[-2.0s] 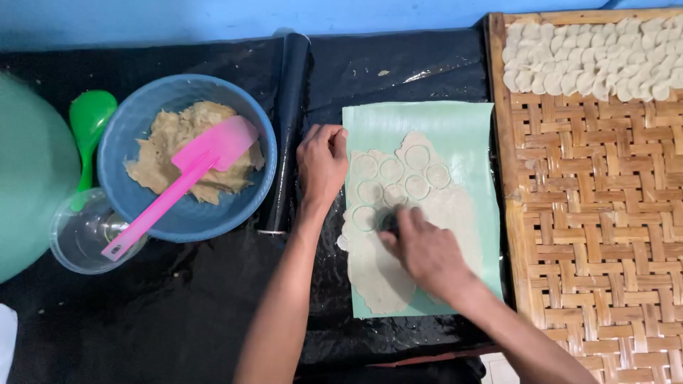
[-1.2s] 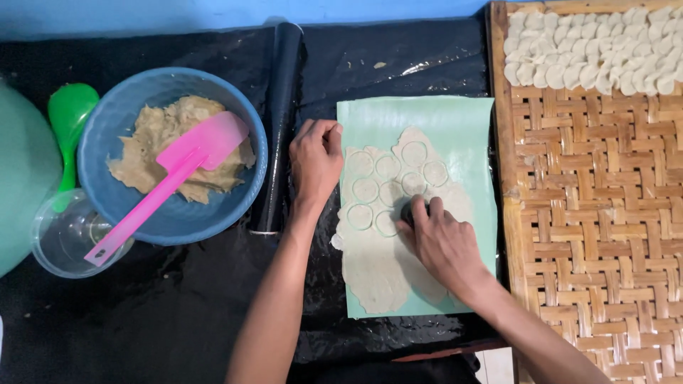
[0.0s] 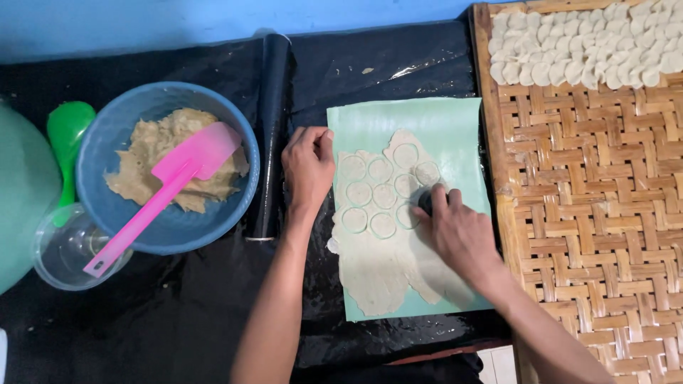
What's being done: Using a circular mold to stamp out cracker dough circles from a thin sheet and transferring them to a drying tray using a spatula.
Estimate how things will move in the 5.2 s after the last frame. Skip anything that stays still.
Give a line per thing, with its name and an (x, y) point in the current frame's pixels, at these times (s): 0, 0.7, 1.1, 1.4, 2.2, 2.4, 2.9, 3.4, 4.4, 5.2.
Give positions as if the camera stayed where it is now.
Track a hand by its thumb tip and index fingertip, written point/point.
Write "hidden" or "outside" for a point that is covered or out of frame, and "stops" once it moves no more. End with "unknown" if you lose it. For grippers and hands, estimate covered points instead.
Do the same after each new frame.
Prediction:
black circular mold: (425, 201) (480, 96) (397, 191) (357, 224) (379, 242) (366, 251) (368, 249) (394, 230) (411, 221) (413, 222)
green mat with thin dough sheet: (408, 208) (408, 190) (414, 184) (411, 181) (412, 180) (410, 179) (411, 179) (412, 180) (412, 183) (412, 187)
left hand: (329, 133)/(328, 135) (325, 112)/(323, 115) (325, 111)/(323, 113) (323, 115)/(322, 118) (324, 117)/(321, 121) stops
right hand: (415, 209)/(443, 198) (476, 86)/(484, 95) (391, 197)/(408, 177) (348, 240)/(364, 213) (371, 254)/(391, 231) (357, 265)/(372, 234) (357, 264)/(373, 234) (386, 244)/(404, 217) (401, 232)/(421, 208) (399, 230)/(424, 208)

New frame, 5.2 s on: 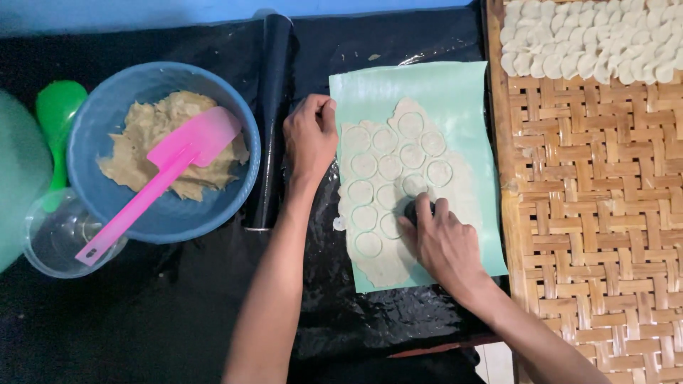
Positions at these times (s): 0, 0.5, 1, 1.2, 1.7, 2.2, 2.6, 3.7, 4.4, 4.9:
black circular mold: (415, 211) (447, 205) (436, 201) (438, 201) (462, 187) (457, 187) (472, 221) (436, 297) (463, 196) (451, 196)
green mat with thin dough sheet: (416, 176) (415, 180) (411, 176) (412, 178) (411, 180) (409, 180) (408, 180) (413, 176) (402, 156) (398, 155)
left hand: (332, 101)/(329, 105) (335, 104)/(331, 106) (332, 103)/(328, 105) (331, 102)/(327, 105) (330, 104)/(327, 106) (329, 105)/(327, 107) (332, 104)/(329, 106) (333, 99)/(332, 99) (326, 88)/(326, 88) (323, 89)/(322, 88)
right hand: (401, 219)/(427, 198) (433, 215)/(461, 193) (423, 207)/(451, 195) (430, 209)/(452, 196) (451, 195)/(474, 176) (445, 192)/(472, 185) (458, 231)/(484, 213) (432, 304)/(441, 280) (449, 206)/(477, 184) (441, 202)/(468, 192)

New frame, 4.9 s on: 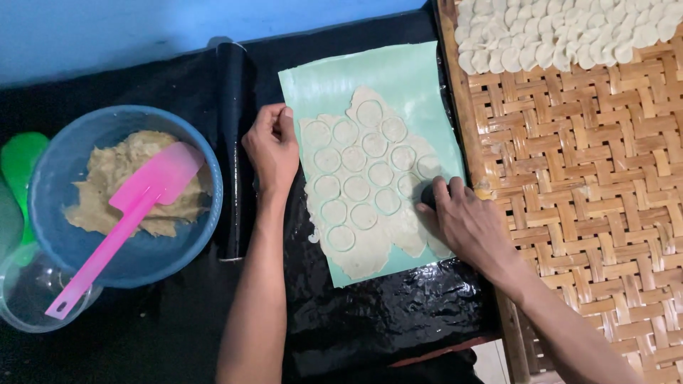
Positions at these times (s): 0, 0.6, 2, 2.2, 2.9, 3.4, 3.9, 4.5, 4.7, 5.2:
black circular mold: (430, 195) (447, 228) (414, 212) (416, 220) (391, 229) (373, 249) (374, 250) (473, 161) (470, 124) (450, 57)
green mat with thin dough sheet: (371, 162) (372, 163) (378, 164) (379, 164) (382, 164) (383, 164) (385, 164) (389, 159) (384, 158) (371, 154)
small dough circle: (410, 186) (410, 186) (410, 186) (410, 186) (410, 186) (410, 186) (410, 186) (410, 186) (410, 186) (411, 216)
left hand: (287, 110)/(287, 109) (292, 111)/(292, 112) (294, 113)/(294, 114) (294, 113)/(293, 113) (292, 113)/(293, 113) (292, 113)/(290, 114) (293, 116)/(292, 117) (293, 100)/(294, 99) (289, 83)/(285, 87) (269, 91)/(288, 92)
right hand: (420, 203)/(447, 189) (437, 238)/(461, 218) (404, 219)/(431, 203) (405, 227)/(429, 207) (380, 238)/(407, 218) (363, 264)/(385, 238) (368, 263)/(383, 234) (460, 157)/(482, 153) (455, 130)/(482, 104) (445, 77)/(447, 42)

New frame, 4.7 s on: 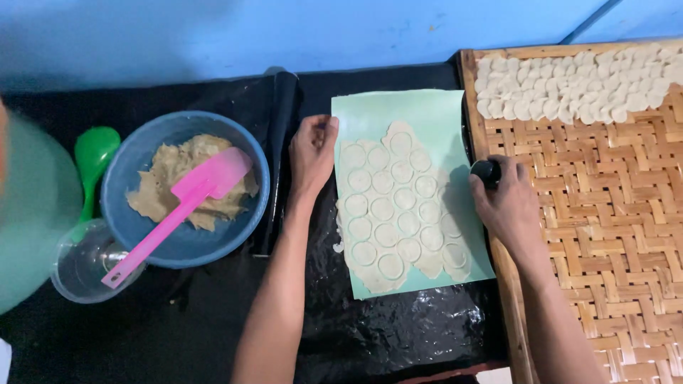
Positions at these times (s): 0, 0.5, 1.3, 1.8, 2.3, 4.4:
black circular mold: (486, 172) (470, 117) hidden hidden hidden hidden
green mat with thin dough sheet: (408, 192) (397, 187) (403, 114) (446, 161) (391, 223) (251, 203)
pink spatula: (189, 206) (189, 206) (189, 206) (189, 206) (189, 206) (496, 129)
small dough circle: (409, 223) (416, 222) (453, 99) (482, 132) (387, 170) (257, 135)
small dough circle: (430, 211) (436, 207) (424, 103) (455, 135) (362, 182) (215, 164)
left hand: (335, 121)/(330, 124) (320, 124)/(333, 128) (324, 189)/(300, 158) (340, 243)/(343, 192) (305, 234)/(320, 220) (206, 272)/(195, 221)
right hand: (472, 175)/(496, 157) (464, 133)/(467, 106) (366, 252)/(369, 213) (407, 237)/(404, 226) (464, 287)/(457, 269) (469, 143)/(470, 126)

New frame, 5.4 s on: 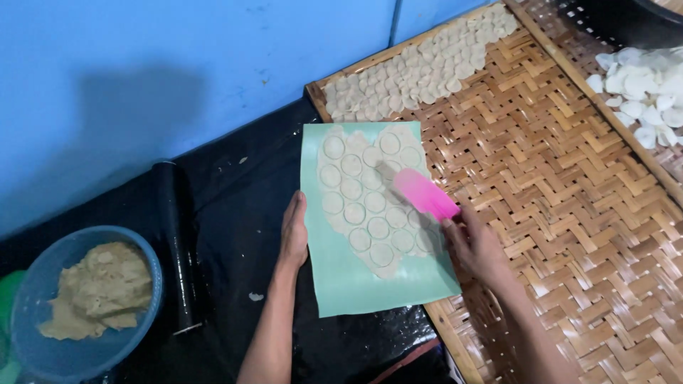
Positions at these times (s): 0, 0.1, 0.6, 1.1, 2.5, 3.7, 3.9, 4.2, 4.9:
pink spatula: (446, 211) (446, 208) (431, 211) (428, 209) (422, 212) (515, 79) (516, 80) (524, 80) (427, 224)
small dough circle: (372, 178) (369, 183) (369, 183) (372, 188) (371, 183) (496, 25) (490, 28) (456, 87) (456, 87)
small dough circle: (351, 188) (351, 194) (352, 199) (355, 203) (355, 204) (356, 207) (356, 209) (356, 208) (363, 200)
left hand: (298, 194)/(310, 186) (298, 197)/(308, 188) (304, 200)/(316, 195) (308, 204)/(319, 200) (308, 207)/(320, 204) (303, 202)/(319, 201) (304, 202)/(320, 203) (303, 201)/(320, 202) (312, 194)/(327, 189)
right hand: (447, 222)/(451, 221) (446, 221)/(452, 223) (435, 224)/(436, 229) (432, 217)/(436, 224) (427, 219)/(423, 221) (513, 82)/(511, 96) (514, 82)/(512, 99) (519, 84)/(525, 95) (430, 240)/(431, 232)

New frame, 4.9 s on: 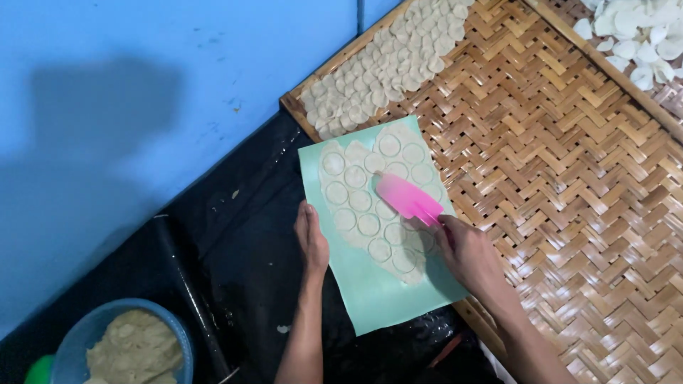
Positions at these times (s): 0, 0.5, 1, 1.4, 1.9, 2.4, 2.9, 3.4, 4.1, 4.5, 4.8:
pink spatula: (431, 214) (422, 217) (418, 216) (418, 218) (413, 220) (423, 216) (434, 199) (513, 61) (512, 37) (523, 32) (447, 135)
small dough circle: (361, 201) (358, 203) (358, 203) (359, 202) (355, 203) (376, 195) (386, 177) (479, 28) (472, 9) stops
right hand: (438, 230)/(437, 221) (426, 232)/(428, 224) (423, 227)/(425, 224) (423, 229)/(422, 224) (421, 231)/(419, 227) (433, 226)/(421, 232) (444, 211)/(435, 221) (508, 73)/(510, 78) (507, 44)/(510, 50) (526, 48)/(528, 45) (455, 148)/(454, 145)

